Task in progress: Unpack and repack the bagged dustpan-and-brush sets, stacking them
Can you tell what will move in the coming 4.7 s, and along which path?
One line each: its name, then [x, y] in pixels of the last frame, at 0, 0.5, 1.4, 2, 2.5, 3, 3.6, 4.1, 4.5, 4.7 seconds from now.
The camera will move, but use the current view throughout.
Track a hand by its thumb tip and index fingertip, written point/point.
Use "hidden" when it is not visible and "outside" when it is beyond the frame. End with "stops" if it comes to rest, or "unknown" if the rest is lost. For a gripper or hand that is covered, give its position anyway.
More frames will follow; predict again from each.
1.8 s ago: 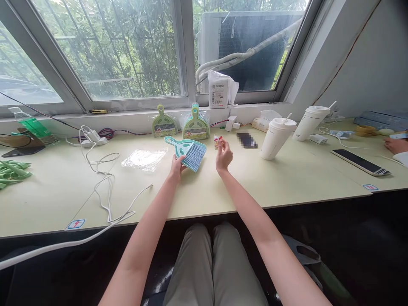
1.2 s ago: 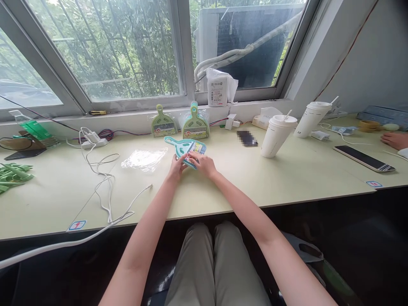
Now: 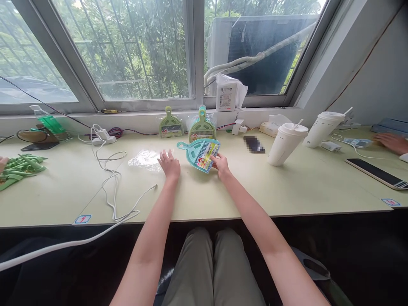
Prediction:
teal dustpan-and-brush set: [200, 155] [203, 157] [198, 160] [197, 161] [198, 158] [196, 155] [194, 158] [199, 148] [201, 145] [201, 145]
clear plastic bag: [147, 160] [168, 161] [162, 163] [159, 163] [160, 161] [171, 148] [174, 148] [176, 137] [195, 136] [196, 138]
left hand: [176, 159]/[173, 152] [180, 160]/[176, 155] [173, 161]/[174, 151] [173, 165]/[168, 151] [172, 159]/[159, 149] [177, 156]/[171, 146] [182, 155]/[186, 153] [176, 148]/[159, 146] [199, 158]/[200, 153] [200, 160]/[198, 151]
right hand: [210, 156]/[212, 154] [213, 157]/[213, 155] [209, 160]/[209, 157] [207, 160]/[207, 157] [207, 158]/[208, 154] [207, 155]/[208, 153] [202, 158]/[203, 156] [208, 152]/[210, 152] stops

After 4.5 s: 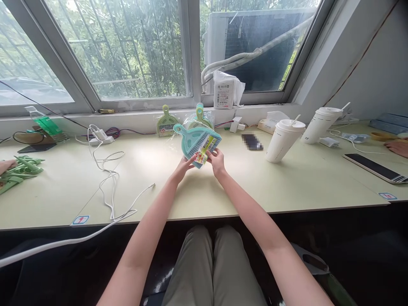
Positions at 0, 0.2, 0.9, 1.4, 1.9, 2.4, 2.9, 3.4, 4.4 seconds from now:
clear plastic bag: [191, 133] [192, 136] [199, 137] [201, 139] [198, 141] [200, 141] [199, 141] stops
left hand: [196, 156]/[197, 151] [198, 158]/[195, 149] [206, 161]/[204, 156] [201, 158]/[202, 153] [196, 155]/[195, 152] [199, 157]/[203, 154] [196, 157]/[194, 150] [195, 157]/[192, 150] [194, 157]/[191, 147]

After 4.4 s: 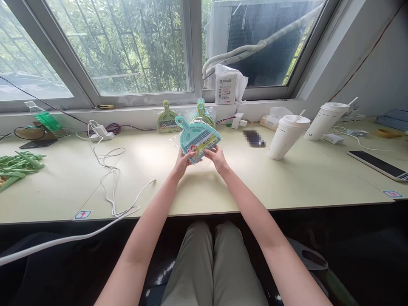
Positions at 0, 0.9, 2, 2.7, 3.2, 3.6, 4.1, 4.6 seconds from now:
teal dustpan-and-brush set: [198, 138] [198, 139] [195, 149] [191, 148] [193, 151] [197, 148] stops
colorful label card: [203, 145] [202, 147] [197, 156] [192, 153] [196, 156] [201, 153] stops
clear plastic bag: [198, 138] [198, 139] [195, 149] [191, 148] [193, 151] [197, 148] stops
left hand: [195, 153]/[192, 143] [195, 153]/[191, 144] [187, 157]/[188, 153] [184, 156]/[186, 153] [187, 158]/[189, 154] [192, 159]/[194, 155] [194, 161]/[194, 155] [195, 163]/[193, 154]
right hand: [203, 149]/[208, 145] [205, 147]/[209, 144] [213, 146]/[213, 146] [209, 149]/[205, 148] [212, 148]/[207, 147] stops

